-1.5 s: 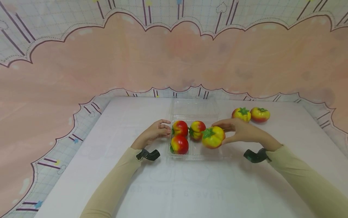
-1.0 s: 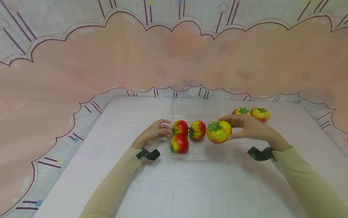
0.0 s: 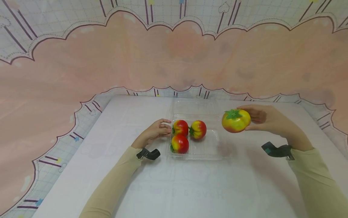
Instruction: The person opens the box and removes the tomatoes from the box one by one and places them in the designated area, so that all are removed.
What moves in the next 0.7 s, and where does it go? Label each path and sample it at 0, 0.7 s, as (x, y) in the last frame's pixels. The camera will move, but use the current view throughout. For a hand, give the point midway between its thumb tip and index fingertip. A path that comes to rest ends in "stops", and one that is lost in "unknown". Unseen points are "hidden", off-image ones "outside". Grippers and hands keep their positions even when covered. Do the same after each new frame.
red and yellow tomato: (236, 121) (246, 116)
right hand: (237, 119) (246, 115)

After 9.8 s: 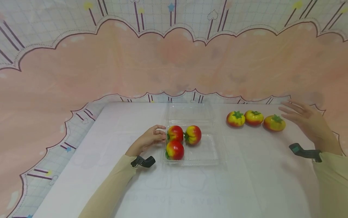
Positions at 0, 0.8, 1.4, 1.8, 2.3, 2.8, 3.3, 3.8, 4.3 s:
right hand: (282, 106) (256, 104) (235, 103) (221, 108) (208, 113) (198, 116) (193, 121) (190, 125) (190, 126)

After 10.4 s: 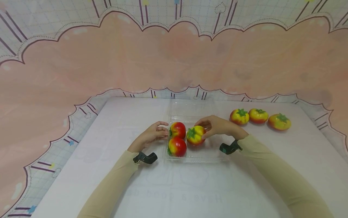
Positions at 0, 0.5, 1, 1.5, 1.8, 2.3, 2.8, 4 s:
red and yellow tomato: (196, 135) (198, 133) (203, 130) (211, 126) (217, 123) (228, 120) (237, 120) hidden
right hand: (194, 132) (196, 130) (202, 126) (210, 122) (217, 120) (228, 117) (237, 117) unknown

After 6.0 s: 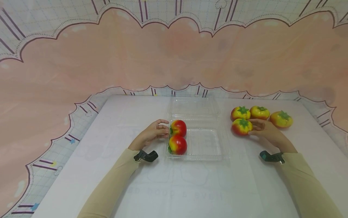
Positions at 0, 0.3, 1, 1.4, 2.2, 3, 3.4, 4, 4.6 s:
right hand: (243, 126) (244, 127) (251, 121) (249, 117) (230, 115) (208, 116) (193, 118) (178, 121) (175, 124)

